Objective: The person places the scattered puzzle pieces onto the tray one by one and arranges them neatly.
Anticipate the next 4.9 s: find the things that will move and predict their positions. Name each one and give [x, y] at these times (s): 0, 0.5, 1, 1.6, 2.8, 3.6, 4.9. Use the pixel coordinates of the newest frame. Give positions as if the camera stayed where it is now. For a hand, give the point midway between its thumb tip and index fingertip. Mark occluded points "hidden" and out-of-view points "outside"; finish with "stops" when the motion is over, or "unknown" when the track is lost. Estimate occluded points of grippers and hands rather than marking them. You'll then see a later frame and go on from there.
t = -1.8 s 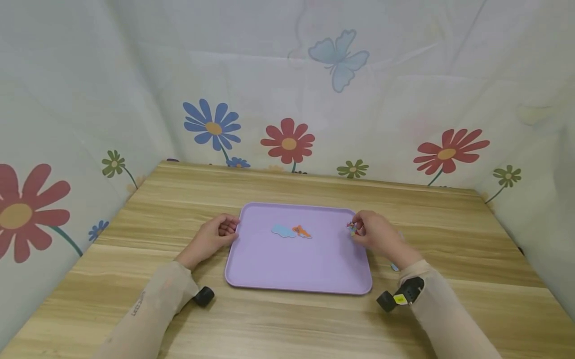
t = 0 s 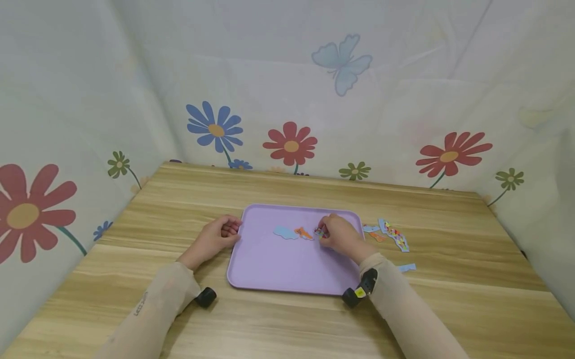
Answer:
right hand: [315, 234] [317, 231] [326, 226] [344, 222] [369, 244] [385, 260] [392, 267]

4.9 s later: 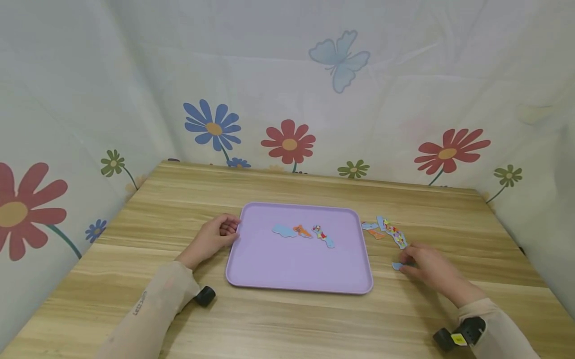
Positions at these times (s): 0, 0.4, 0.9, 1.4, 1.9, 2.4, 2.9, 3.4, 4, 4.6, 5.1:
narrow light blue puzzle piece: [400, 266] [400, 266] [401, 265] [406, 267] [404, 260] [388, 248] [370, 237] [351, 236] [339, 237] stops
right hand: [391, 265] [392, 265] [391, 265] [393, 264] [392, 255] [376, 243] [358, 234] [344, 230] [333, 231] stops

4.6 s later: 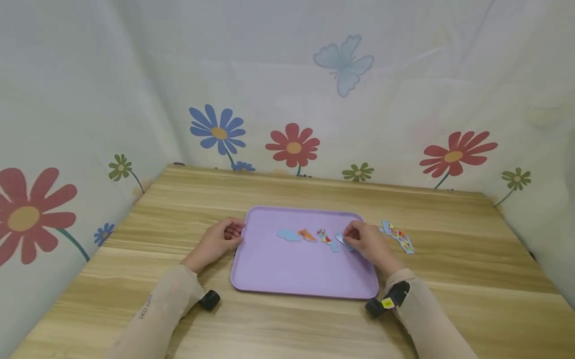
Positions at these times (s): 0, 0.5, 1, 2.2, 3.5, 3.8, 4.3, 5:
right hand: [338, 236] [338, 235] [346, 229] [380, 230] [393, 236] stops

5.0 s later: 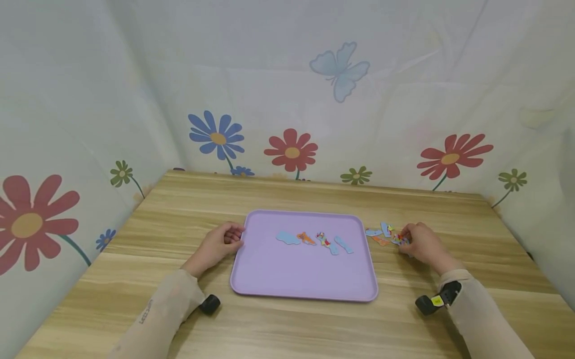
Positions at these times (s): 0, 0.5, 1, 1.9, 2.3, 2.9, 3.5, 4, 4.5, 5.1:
large multicolored puzzle piece: [399, 239] [399, 238] [387, 236] [335, 242] [319, 247] [299, 255] [294, 259] stops
right hand: [392, 242] [391, 239] [376, 237] [328, 242] [314, 247] [296, 255] [290, 259] [291, 256] [304, 240] [334, 225]

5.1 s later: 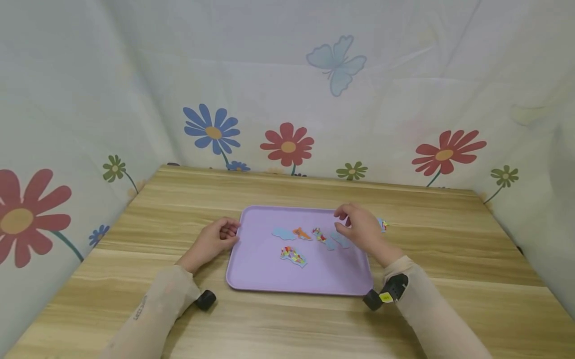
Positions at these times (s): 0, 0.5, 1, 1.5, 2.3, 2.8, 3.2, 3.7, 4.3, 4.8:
orange puzzle piece: hidden hidden hidden [374, 233] [376, 234] [374, 234] [359, 237] [341, 245] [318, 253] [311, 257]
right hand: [329, 220] [355, 222] [366, 228] [368, 233] [372, 237] [369, 236] [355, 241] [338, 246] [317, 255] [310, 258]

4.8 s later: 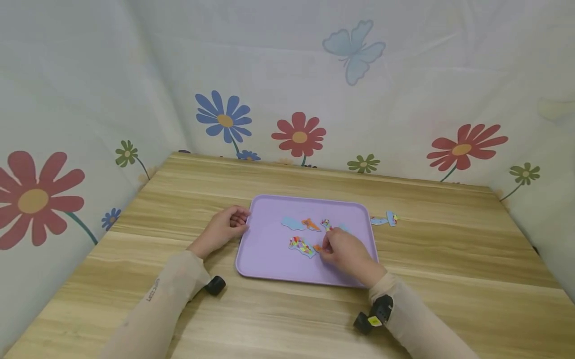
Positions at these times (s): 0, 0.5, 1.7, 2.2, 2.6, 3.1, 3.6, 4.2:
right hand: [318, 250] [318, 250] [345, 231] [365, 220] [376, 216] [385, 214] stops

